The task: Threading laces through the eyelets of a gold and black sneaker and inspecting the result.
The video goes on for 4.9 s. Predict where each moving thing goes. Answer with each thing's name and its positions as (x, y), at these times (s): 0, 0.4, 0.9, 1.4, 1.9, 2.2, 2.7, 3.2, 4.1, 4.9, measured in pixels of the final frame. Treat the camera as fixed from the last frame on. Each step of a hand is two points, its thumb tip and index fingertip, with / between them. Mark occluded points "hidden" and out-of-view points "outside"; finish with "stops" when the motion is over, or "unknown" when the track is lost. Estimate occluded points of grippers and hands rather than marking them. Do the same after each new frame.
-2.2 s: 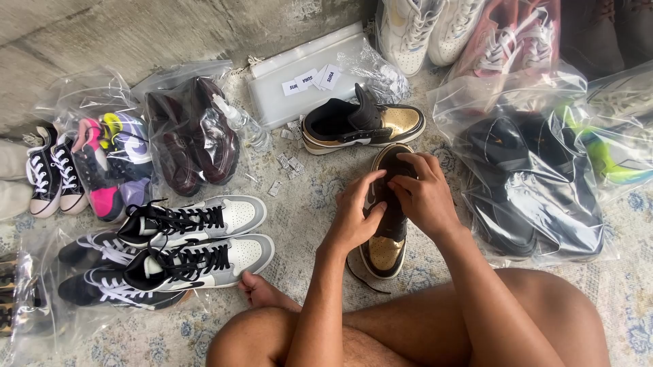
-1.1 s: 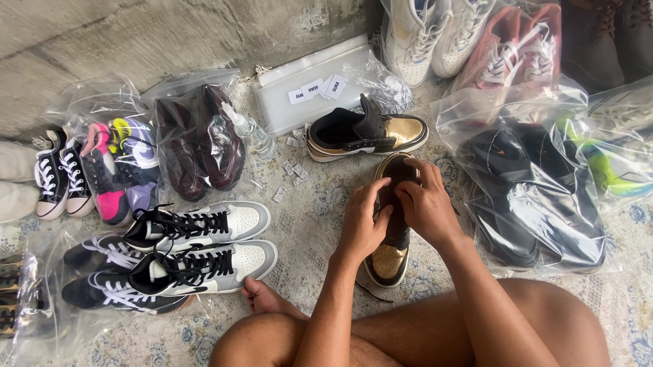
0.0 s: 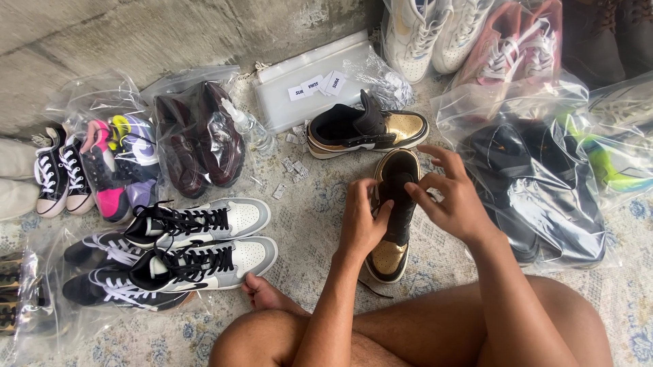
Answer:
black shoelace: (398, 211) (401, 206) (409, 212) (398, 213) (403, 216) (399, 207) (406, 200) (397, 199) (391, 198) (396, 200)
left hand: (392, 201)/(376, 184) (390, 202)/(383, 205) (392, 208)/(391, 211) (417, 248)/(409, 231) (466, 305)/(445, 282) (372, 210)/(363, 206) (382, 199)/(379, 194) (352, 215)/(349, 216) (351, 225)/(348, 225) (349, 225)/(347, 226)
right hand: (408, 188)/(421, 196) (431, 184)/(436, 207) (470, 181)/(463, 209) (382, 259)/(391, 251) (428, 223)/(426, 221) (426, 226)/(423, 228) (423, 237)/(415, 237) (466, 198)/(462, 196) (403, 202)/(408, 188) (449, 190)/(447, 199)

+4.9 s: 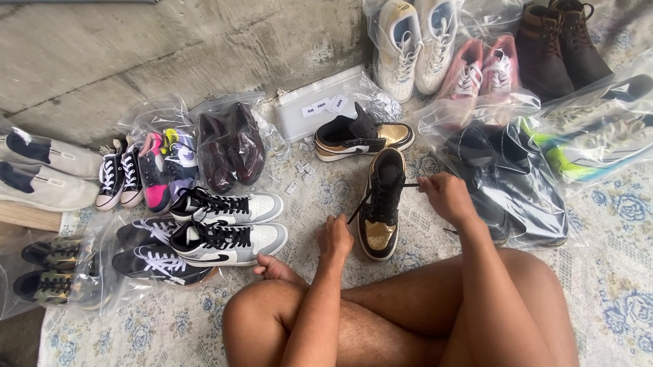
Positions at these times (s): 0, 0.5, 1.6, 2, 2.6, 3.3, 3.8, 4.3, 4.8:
left hand: (347, 226)/(344, 226) (343, 229)/(345, 223) (336, 231)/(339, 227) (357, 218)/(352, 207) (374, 205)/(374, 196) (375, 205)/(375, 206) (369, 202)/(367, 202) (372, 203)/(371, 203) (370, 204)/(382, 188)
right hand: (421, 182)/(422, 191) (479, 181)/(481, 191) (509, 179)/(513, 187) (457, 190)/(465, 185) (391, 202)/(391, 192) (394, 205)/(391, 200) (401, 204)/(402, 202) (390, 207)/(392, 202) (392, 204)/(396, 201)

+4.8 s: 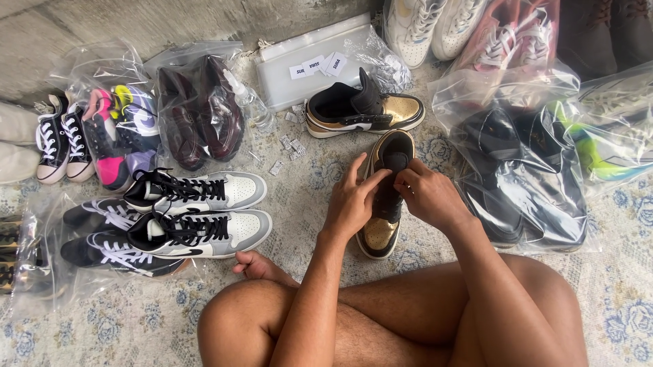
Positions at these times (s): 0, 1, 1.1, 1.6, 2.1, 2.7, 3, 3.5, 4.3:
left hand: (373, 188)/(388, 171) (388, 182)/(393, 173) (387, 181)/(391, 176) (382, 178)/(384, 178) (371, 173)/(376, 169) (379, 189)/(375, 187) (373, 181)/(372, 174) (364, 190)/(385, 160) (363, 181)/(367, 167)
right hand: (400, 189)/(404, 186) (404, 191)/(409, 196) (404, 190)/(408, 197) (409, 194)/(409, 197) (408, 184)/(403, 173) (396, 189)/(395, 181) (386, 188)/(394, 184) (393, 183)/(399, 186) (416, 188)/(425, 200)

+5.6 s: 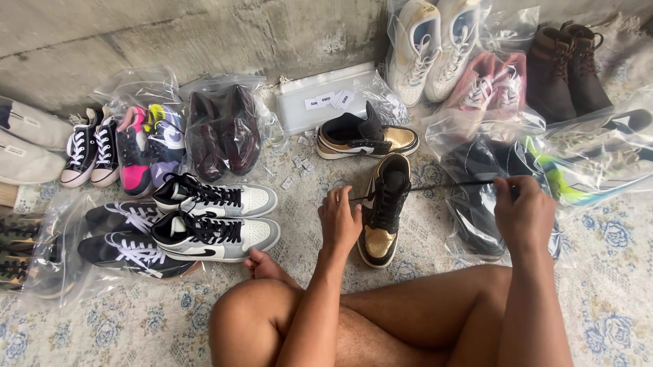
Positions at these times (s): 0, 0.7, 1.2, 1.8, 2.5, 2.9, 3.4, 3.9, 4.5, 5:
black shoelace: (388, 201) (397, 212) (397, 208) (422, 216) (398, 204) (393, 206) (398, 210) (401, 212) (402, 219) (398, 221)
left hand: (357, 207)/(350, 188) (387, 203)/(394, 191) (391, 203)/(390, 201) (424, 219)/(416, 222) (375, 196)/(372, 214) (367, 204)/(363, 200) (394, 212)/(393, 216) (401, 207)/(403, 213) (395, 202)/(402, 199) (390, 205)/(396, 202)
right hand: (501, 182)/(510, 187) (450, 252)/(446, 255) (496, 216)/(491, 218) (478, 238)/(479, 226) (468, 204)/(468, 206) (447, 215)/(444, 215) (421, 222)/(421, 192) (410, 213)/(407, 207) (413, 203)/(418, 199) (409, 204)/(415, 203)

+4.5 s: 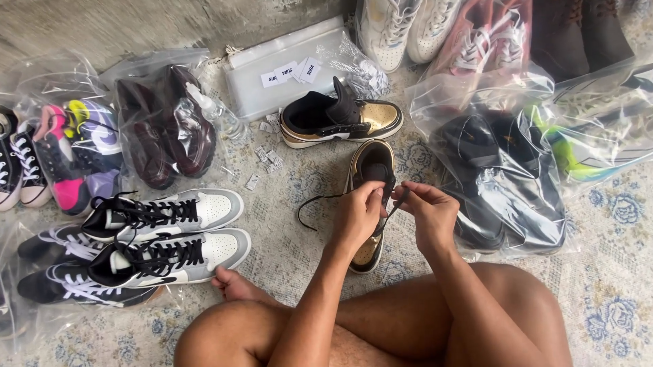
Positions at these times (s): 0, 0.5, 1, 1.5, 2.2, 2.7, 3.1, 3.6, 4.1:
black shoelace: (388, 211) (384, 211) (383, 211) (383, 209) (384, 200) (381, 198) (375, 199) (369, 198) (359, 189)
left hand: (379, 193)/(387, 187) (373, 195)/(381, 189) (373, 197)/(380, 191) (373, 197)/(380, 190) (376, 194)/(386, 188) (380, 188)/(383, 185) (374, 186)/(377, 185) (363, 178)/(362, 180) (312, 169)/(313, 169)
right hand: (401, 190)/(407, 184) (396, 191)/(403, 188) (397, 190)/(402, 189) (388, 192)/(395, 190) (389, 183)/(398, 183) (390, 187)/(399, 182) (393, 189)/(388, 181) (393, 190)/(387, 183) (395, 200)/(391, 200)

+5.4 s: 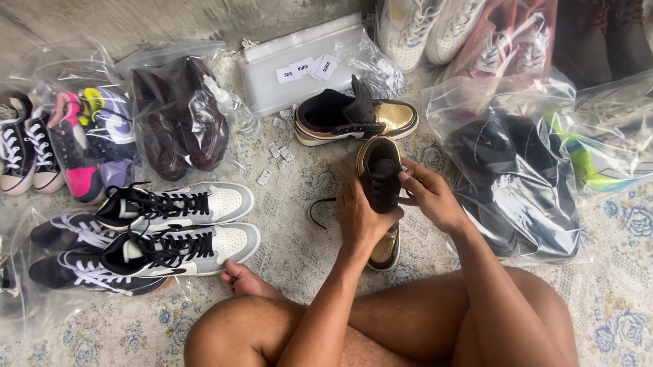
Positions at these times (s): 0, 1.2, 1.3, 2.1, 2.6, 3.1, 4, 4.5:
gold and black sneaker: (381, 203) (382, 226) (381, 226) (383, 227) (390, 225) stops
black shoelace: (381, 191) (391, 216) (390, 218) (386, 212) (396, 213) (388, 205) stops
left hand: (397, 211)/(359, 172) (388, 197)/(382, 197) (386, 198)/(380, 197) (346, 185)/(345, 185) (396, 198)/(388, 198) (350, 175)/(351, 180) stops
right hand: (400, 170)/(401, 186) (418, 187)/(423, 209) (415, 187)/(424, 206) (401, 197)/(415, 215) (400, 192)/(409, 210) (399, 202)/(408, 204) (399, 212)/(401, 206) (396, 211)/(405, 207)

